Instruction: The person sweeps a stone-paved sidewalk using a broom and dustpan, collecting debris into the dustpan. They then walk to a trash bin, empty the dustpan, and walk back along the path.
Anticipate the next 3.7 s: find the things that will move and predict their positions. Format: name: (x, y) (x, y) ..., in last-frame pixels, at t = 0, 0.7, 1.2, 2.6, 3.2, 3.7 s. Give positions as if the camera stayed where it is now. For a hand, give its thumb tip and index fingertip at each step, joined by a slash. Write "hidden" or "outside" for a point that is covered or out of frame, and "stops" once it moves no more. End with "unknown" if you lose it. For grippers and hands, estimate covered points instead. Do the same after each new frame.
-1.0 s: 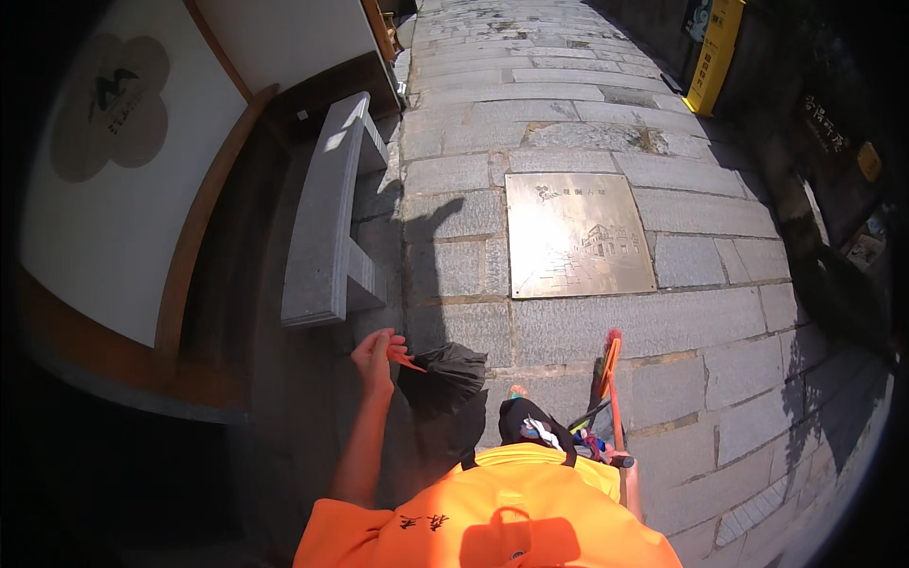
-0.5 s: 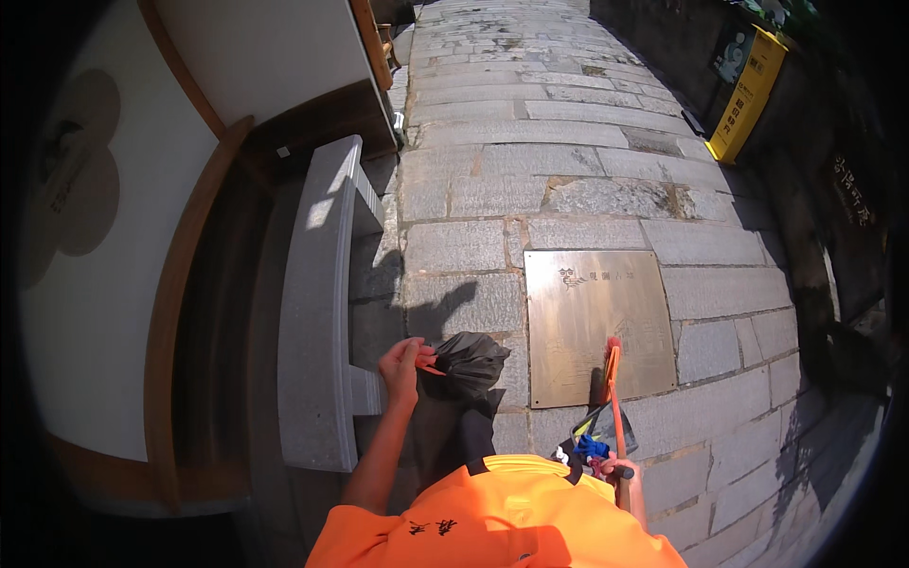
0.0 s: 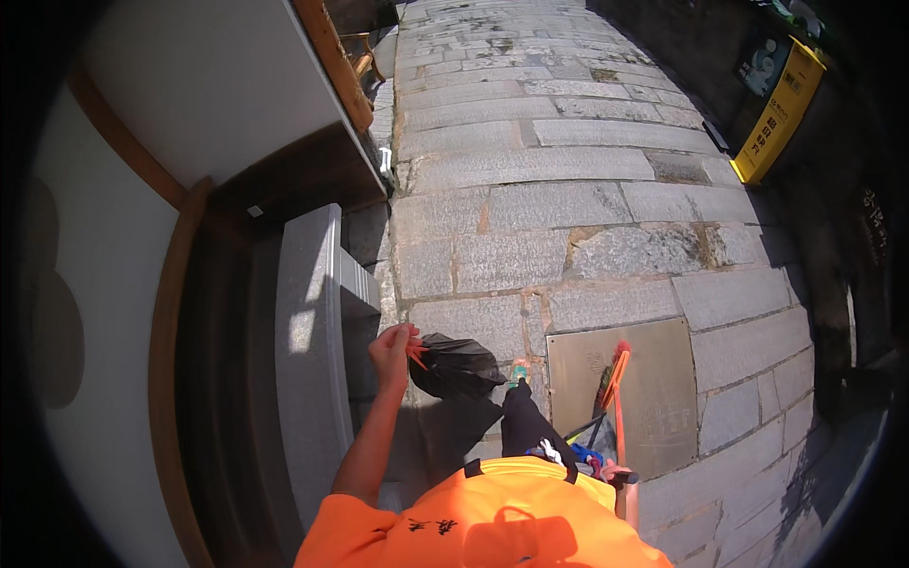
black plastic trash bag: (457, 366) (425, 122) (425, 52) (409, 5) (379, 8) (357, 17)
orange broom with long handle: (619, 412) (555, 176) (521, 113) (453, 25) (412, 11) (376, 18)
grey dustpan with blue fitting: (589, 437) (543, 194) (510, 126) (449, 28) (408, 15) (379, 16)
left hand: (404, 325)/(413, 325) (404, 110)/(409, 113) (408, 44)/(411, 46) (396, 6)/(398, 7) (372, 8)/(374, 8) (342, 16)/(342, 19)
right hand: (618, 462)/(605, 455) (559, 206)/(558, 210) (527, 124)/(521, 129) (454, 25)/(454, 30) (417, 10)/(416, 13) (379, 18)/(378, 20)

